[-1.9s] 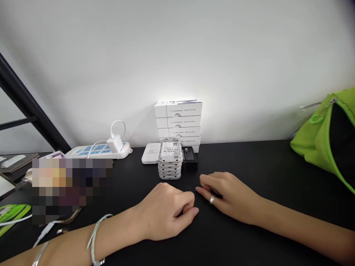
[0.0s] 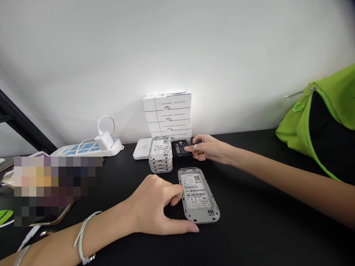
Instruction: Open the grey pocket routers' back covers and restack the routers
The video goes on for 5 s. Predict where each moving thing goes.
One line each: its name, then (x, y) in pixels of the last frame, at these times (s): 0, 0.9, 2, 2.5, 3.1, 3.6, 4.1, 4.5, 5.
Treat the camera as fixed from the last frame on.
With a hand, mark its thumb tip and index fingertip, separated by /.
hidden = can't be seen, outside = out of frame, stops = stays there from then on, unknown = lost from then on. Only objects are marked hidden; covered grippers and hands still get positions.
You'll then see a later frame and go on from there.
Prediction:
grey pocket router: (198, 195) (199, 196) (202, 155) stops
grey pocket router: (160, 150) (160, 150) (160, 150) (161, 149) (196, 200) (195, 198) (196, 198) (196, 200) (195, 195)
black 3000mAh battery: (182, 147) (198, 190) (201, 153) stops
black 3000mAh battery: hidden (180, 149) (180, 149) (180, 149) (180, 149) (180, 149) (184, 150) (194, 183) (195, 192)
left hand: (197, 233)/(169, 207) (196, 227)/(170, 206) (199, 232)/(171, 206) (198, 229)/(171, 206) (200, 239)/(165, 209) (198, 241)/(164, 210) (197, 239)/(164, 208) (198, 240)/(163, 208) (196, 229)/(166, 209)
right hand: (182, 151)/(193, 143) (203, 211)/(192, 172) (204, 170)/(198, 142) (169, 147)/(176, 143) (213, 197)/(217, 195) (181, 161)/(184, 148) (183, 161)/(181, 143) (198, 203)/(189, 168) (202, 232)/(183, 182)

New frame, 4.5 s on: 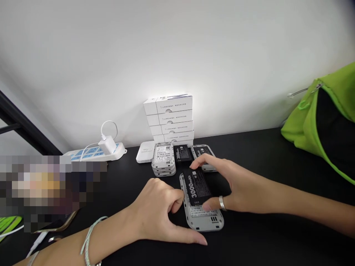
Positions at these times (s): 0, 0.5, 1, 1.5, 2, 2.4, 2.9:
grey pocket router: (201, 204) (200, 200) (226, 154) (228, 155) (228, 150) stops
grey pocket router: (164, 156) (164, 156) (164, 156) (164, 156) (164, 156) (163, 160) (207, 191)
black 3000mAh battery: (199, 187) (200, 197) (225, 152) (227, 153) (226, 149) stops
left hand: (205, 246)/(168, 213) (202, 234)/(170, 214) (202, 225)/(170, 213) (203, 223)/(171, 213) (202, 223)/(170, 213) (203, 224)/(170, 213) (203, 226)/(170, 211)
right hand: (203, 207)/(193, 170) (209, 238)/(187, 186) (234, 173)/(214, 140) (237, 172)/(218, 146) (203, 163)/(198, 145) (159, 174)/(158, 142) (214, 223)/(195, 156)

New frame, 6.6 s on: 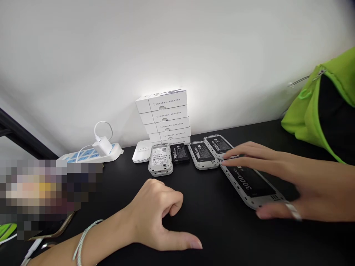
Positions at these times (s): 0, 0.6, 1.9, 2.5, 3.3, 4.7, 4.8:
grey pocket router: (160, 159) (158, 160) (192, 192) (193, 196) (197, 201) (224, 197) (224, 197)
grey pocket router: (161, 173) (161, 173) (161, 173) (161, 173) (161, 173) (157, 165) (159, 167)
black 3000mAh battery: (179, 152) hidden (179, 155) (190, 180) (196, 198) (222, 193) (222, 193)
left hand: (208, 249)/(168, 216) (204, 250)/(166, 217) (199, 228)/(165, 209) (199, 231)/(165, 208) (190, 207)/(167, 211) (186, 205)/(164, 211) (185, 205)/(164, 211)
right hand: (246, 205)/(216, 166) (154, 180)/(155, 146) (180, 165)/(174, 145) (193, 198)/(184, 158) (204, 240)/(171, 181) (163, 182)/(155, 151) (166, 184)/(156, 152)

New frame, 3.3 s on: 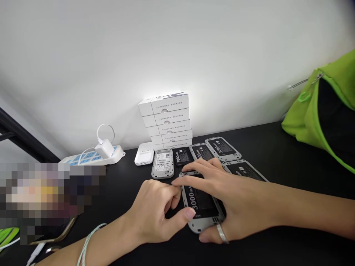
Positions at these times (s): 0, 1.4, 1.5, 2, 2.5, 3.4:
grey pocket router: (202, 202) (230, 199) stops
grey pocket router: (163, 164) (160, 167) (163, 169) (193, 195) (193, 197) (191, 186)
black 3000mAh battery: (201, 200) (227, 194) stops
black 3000mAh battery: (182, 157) (182, 157) (182, 157) (182, 157) (186, 156) (190, 179)
left hand: (195, 209)/(171, 213) (190, 207)/(169, 213) (190, 207)/(169, 213) (200, 222)/(167, 211) (202, 233)/(169, 209) (193, 209)/(164, 205)
right hand: (209, 242)/(175, 183) (166, 184)/(158, 153) (170, 186)/(160, 154) (214, 235)/(192, 179) (192, 167)/(181, 151) (198, 195)/(187, 165)

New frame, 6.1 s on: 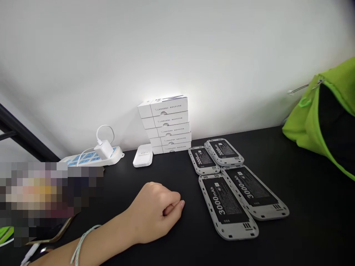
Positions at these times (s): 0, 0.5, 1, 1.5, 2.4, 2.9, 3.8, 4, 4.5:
grey pocket router: (204, 160) (204, 160) (204, 160) (204, 160) (204, 160) (204, 160) (200, 160) (200, 160) (200, 211)
grey pocket router: (227, 205) (227, 205) (227, 205) (226, 206) (198, 211) (187, 198) (161, 167) (162, 167) (165, 178)
black 3000mAh battery: (203, 158) (203, 158) (203, 158) (203, 158) (203, 158) hidden hidden (200, 158) (200, 205)
black 3000mAh battery: (225, 200) (225, 200) (225, 200) (224, 200) (196, 205) (191, 197) (178, 160) stops
left hand: (178, 202)/(164, 214) (178, 203)/(163, 214) (177, 203)/(163, 214) (178, 202)/(163, 214) (204, 261)/(184, 180) (193, 232)/(175, 175) (161, 178)/(168, 156) (163, 178)/(167, 157) (211, 260)/(189, 177)

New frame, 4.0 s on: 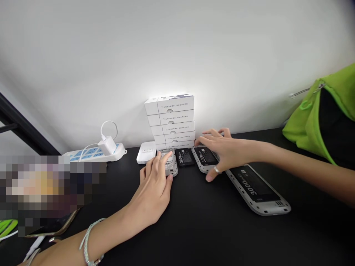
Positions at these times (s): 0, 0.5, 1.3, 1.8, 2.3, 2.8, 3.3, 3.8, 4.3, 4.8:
grey pocket router: (205, 157) (209, 204) (176, 170) (170, 160) (168, 159) (173, 170) stops
grey pocket router: (168, 163) (174, 175) stops
grey pocket router: (229, 149) (229, 149) (229, 149) (229, 149) (226, 150) (222, 164) (211, 209) (189, 175) (169, 157) (169, 157)
black 3000mAh battery: (205, 155) (208, 199) (200, 148) (188, 154) (185, 155) (185, 155) (185, 155) hidden hidden hidden
black 3000mAh battery: (227, 147) (227, 147) (227, 147) (227, 147) (226, 148) (221, 160) (208, 202) (195, 156) (191, 157) (185, 153)
left hand: (169, 174)/(173, 154) (219, 251)/(197, 172) (182, 181)/(168, 156) (170, 171)/(170, 153) (170, 171)/(169, 152) (175, 178)/(174, 151) (215, 249)/(198, 172) (190, 194)/(174, 147) (169, 164)/(167, 148) (169, 165)/(164, 144)
right hand: (202, 180)/(197, 153) (210, 231)/(206, 187) (197, 146)/(198, 144) (183, 166)/(177, 150) (232, 169)/(211, 135) (229, 186)/(213, 153) (204, 225)/(207, 191) (195, 156)/(200, 137) (187, 169)/(183, 152) (203, 166)/(198, 146)

